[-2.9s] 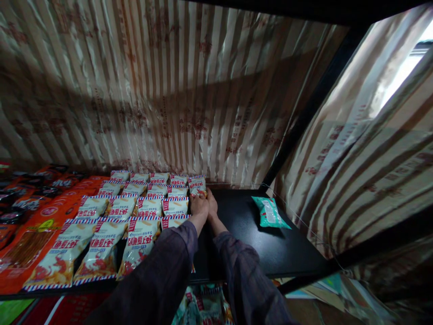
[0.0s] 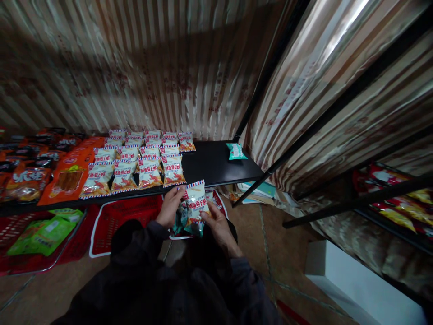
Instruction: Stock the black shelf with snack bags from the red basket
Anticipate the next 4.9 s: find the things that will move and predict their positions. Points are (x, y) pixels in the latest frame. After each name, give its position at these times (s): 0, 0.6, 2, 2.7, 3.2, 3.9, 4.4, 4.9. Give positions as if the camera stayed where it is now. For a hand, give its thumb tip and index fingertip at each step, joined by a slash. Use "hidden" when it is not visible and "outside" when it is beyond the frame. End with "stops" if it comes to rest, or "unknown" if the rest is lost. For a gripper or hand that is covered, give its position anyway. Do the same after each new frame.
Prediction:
white and orange snack bag with striped edges: (196, 202) (193, 186) (198, 191) (190, 196) (192, 195) (191, 198) (191, 195) (191, 194)
left hand: (187, 187)/(188, 189) (179, 172)/(176, 175) (180, 175)/(178, 174) (185, 175)/(182, 175) (187, 172)/(183, 173) (185, 176)/(182, 177) (186, 173)/(183, 174) (187, 173)/(184, 173)
right hand: (203, 213)/(203, 201) (198, 203)/(201, 201) (207, 206)/(207, 204) (209, 208)/(208, 209) (216, 206)/(215, 209) (215, 203)/(215, 208) (212, 206)/(216, 207) (212, 205)/(216, 206)

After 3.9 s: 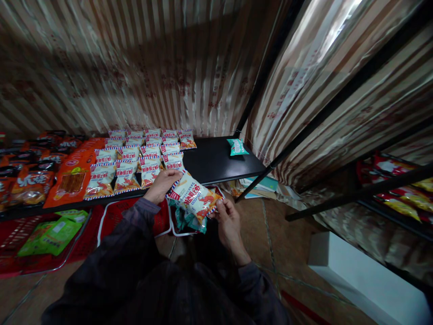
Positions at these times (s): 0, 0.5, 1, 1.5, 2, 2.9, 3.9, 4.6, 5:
white and orange snack bag with striped edges: (194, 196) (194, 193) (194, 192) (199, 191) (202, 187) (197, 187) (197, 196) stops
left hand: (187, 174)/(184, 176) (188, 171)/(185, 172) (189, 172)/(186, 171) (187, 170)/(184, 171) (179, 164)/(183, 166) (184, 175)/(181, 173) (188, 177)/(187, 177) stops
right hand: (218, 200)/(218, 205) (215, 203)/(219, 204) (215, 203)/(219, 203) (220, 204)/(222, 203) (218, 212)/(213, 210) (221, 202)/(222, 197) stops

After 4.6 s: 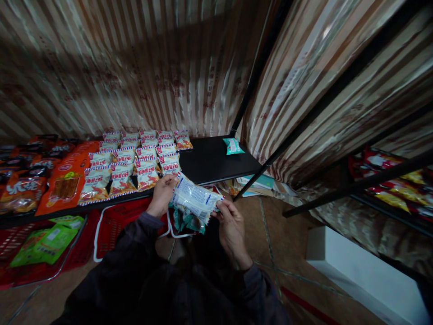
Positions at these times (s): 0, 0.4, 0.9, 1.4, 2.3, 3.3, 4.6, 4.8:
white and orange snack bag with striped edges: (195, 199) (196, 198) (197, 199) (199, 195) (192, 201) (211, 193) (204, 197) (203, 196)
left hand: (182, 178)/(179, 180) (183, 177)/(182, 179) (186, 176)/(184, 181) (185, 182)/(185, 184) (185, 183)/(185, 187) (191, 181)/(189, 184) (201, 188)/(201, 184) (201, 191)/(201, 187)
right hand: (218, 201)/(219, 203) (219, 201)/(217, 202) (220, 200)/(218, 202) (222, 199)/(222, 202) (209, 215)/(201, 198) (221, 201)/(215, 197) (211, 202)/(206, 198) (210, 201)/(206, 197)

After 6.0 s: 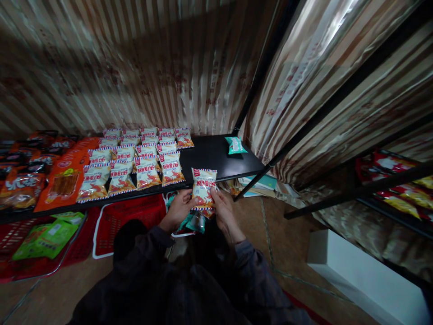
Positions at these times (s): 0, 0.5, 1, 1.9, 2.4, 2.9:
white and orange snack bag with striped edges: (204, 190) (207, 178) (200, 153) (190, 142) stops
left hand: (202, 199)/(198, 192) (205, 186)/(201, 181) (197, 163)/(194, 157) (194, 158)/(190, 148) stops
right hand: (211, 188)/(206, 192) (215, 180)/(212, 179) (206, 157)/(205, 154) (194, 146)/(194, 143) (191, 146)/(191, 144) (192, 148)/(194, 145)

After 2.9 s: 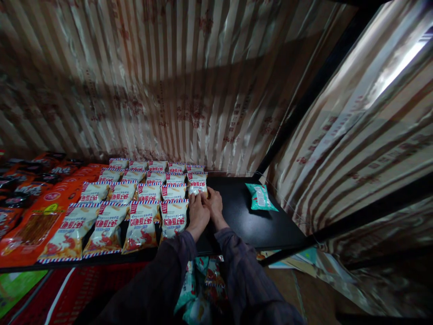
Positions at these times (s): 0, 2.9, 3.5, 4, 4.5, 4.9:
white and orange snack bag with striped edges: hidden hidden hidden (185, 300) (181, 322) (181, 311)
right hand: (203, 193)/(205, 188) outside (178, 247)/(178, 248) (203, 290)/(206, 297) (195, 290)/(195, 288) (189, 297)/(188, 282)

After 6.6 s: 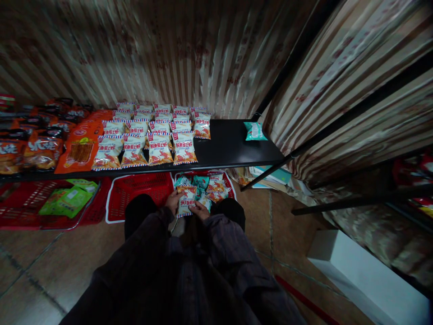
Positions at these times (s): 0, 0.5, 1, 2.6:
left hand: (186, 191)/(184, 191) (192, 191)/(191, 190) (187, 201)/(186, 203) (177, 187)/(174, 188)

